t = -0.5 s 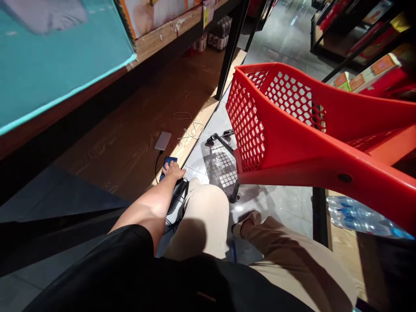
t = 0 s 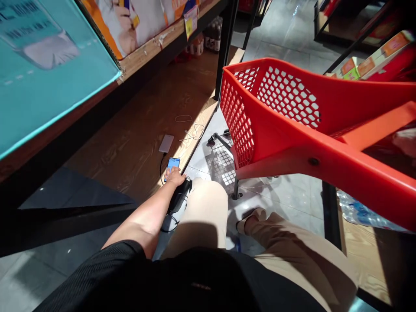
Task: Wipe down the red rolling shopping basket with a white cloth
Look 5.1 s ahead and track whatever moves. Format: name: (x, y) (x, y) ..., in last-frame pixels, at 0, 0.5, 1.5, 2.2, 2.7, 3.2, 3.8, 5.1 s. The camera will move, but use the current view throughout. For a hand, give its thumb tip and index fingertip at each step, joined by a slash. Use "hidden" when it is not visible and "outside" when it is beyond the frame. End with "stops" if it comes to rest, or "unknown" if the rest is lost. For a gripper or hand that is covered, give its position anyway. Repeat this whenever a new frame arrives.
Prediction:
red rolling shopping basket: hidden hidden outside (387, 177) (407, 195) outside outside (354, 156)

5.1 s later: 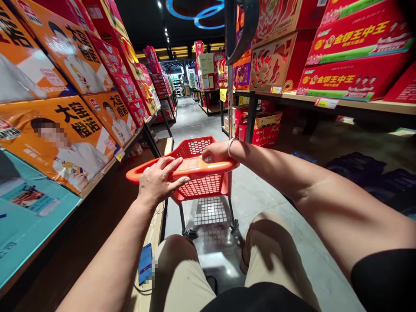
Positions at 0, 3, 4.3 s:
red rolling shopping basket: (200, 172) (173, 184) (183, 175)
left hand: (188, 177)/(180, 159) (201, 179)/(190, 176) (199, 167)/(191, 167)
right hand: (211, 163)/(203, 161) (196, 35)/outside (170, 144)/(173, 145)

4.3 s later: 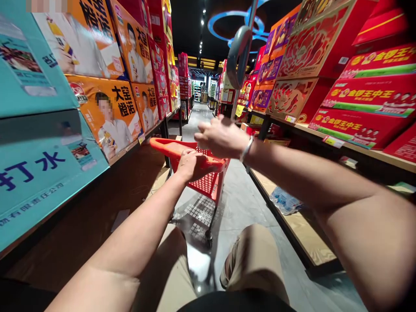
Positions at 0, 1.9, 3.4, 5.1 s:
red rolling shopping basket: (198, 169) (197, 170) (200, 172) (206, 190)
white cloth: hidden (208, 160) (196, 161) (202, 202)
left hand: (215, 166)/(207, 164) (190, 167)/(193, 165) (165, 158)/(165, 156) (180, 166)/(173, 151)
right hand: (200, 140)/(203, 140) (207, 163)/(202, 155) (203, 166)/(195, 160) (205, 212)/(201, 201)

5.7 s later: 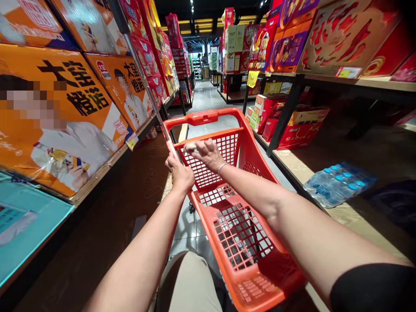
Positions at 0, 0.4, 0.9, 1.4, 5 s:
red rolling shopping basket: (233, 206) (230, 206) (225, 203) (226, 196) (221, 187)
white cloth: (191, 148) (209, 177) (226, 179) (207, 177) hidden
left hand: (186, 172)/(175, 152) (185, 172)/(176, 152) (185, 172)/(175, 152) (185, 173)/(175, 152) (180, 173)/(165, 155)
right hand: (202, 157)/(189, 153) (214, 179)/(206, 179) (229, 179)/(223, 174) (214, 181)/(208, 177) unknown

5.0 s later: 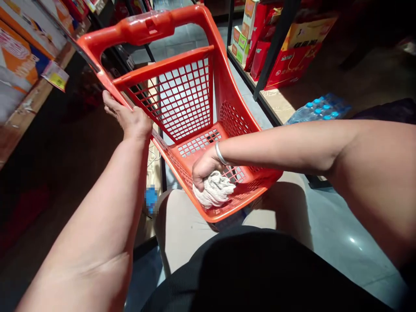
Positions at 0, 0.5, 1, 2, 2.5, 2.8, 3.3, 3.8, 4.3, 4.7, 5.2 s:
red rolling shopping basket: (195, 130) (194, 133) (198, 131) (207, 120) (221, 122) (224, 118) (215, 114) (218, 117) (211, 121) (208, 122) (205, 124)
white cloth: hidden (150, 119) (173, 146) (220, 129) (245, 104) (176, 110) (221, 109) (174, 113) (198, 173) (208, 155) (216, 122)
left hand: (139, 117)/(109, 92) (129, 107)/(107, 91) (134, 114)/(104, 96) (113, 114)/(100, 88) (149, 129)/(144, 120) (165, 137)/(152, 124) (170, 136)/(148, 132) (171, 135)/(149, 131) (170, 144)/(143, 135) (161, 146)/(128, 117) (213, 147)/(208, 115)

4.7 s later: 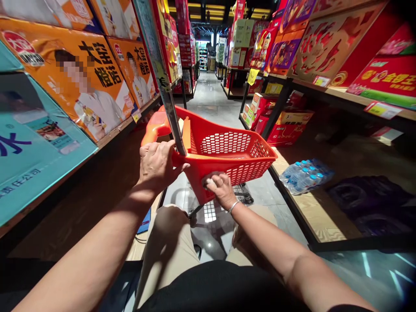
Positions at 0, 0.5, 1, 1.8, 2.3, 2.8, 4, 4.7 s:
red rolling shopping basket: (214, 156) (213, 156) (211, 159) (202, 160) (199, 161) (200, 159) (198, 156) (205, 150)
white cloth: (210, 181) (220, 157) (213, 173) (204, 193) (227, 171) (244, 164) (243, 150) (252, 152)
left hand: (184, 163)/(175, 144) (214, 171)/(215, 152) (206, 170)/(204, 161) (194, 167)/(195, 162) (193, 169)/(196, 163) (194, 168)/(195, 160) (196, 165)/(195, 157) (195, 155)/(195, 141)
right hand: (211, 185)/(205, 185) (226, 169)/(218, 158) unknown

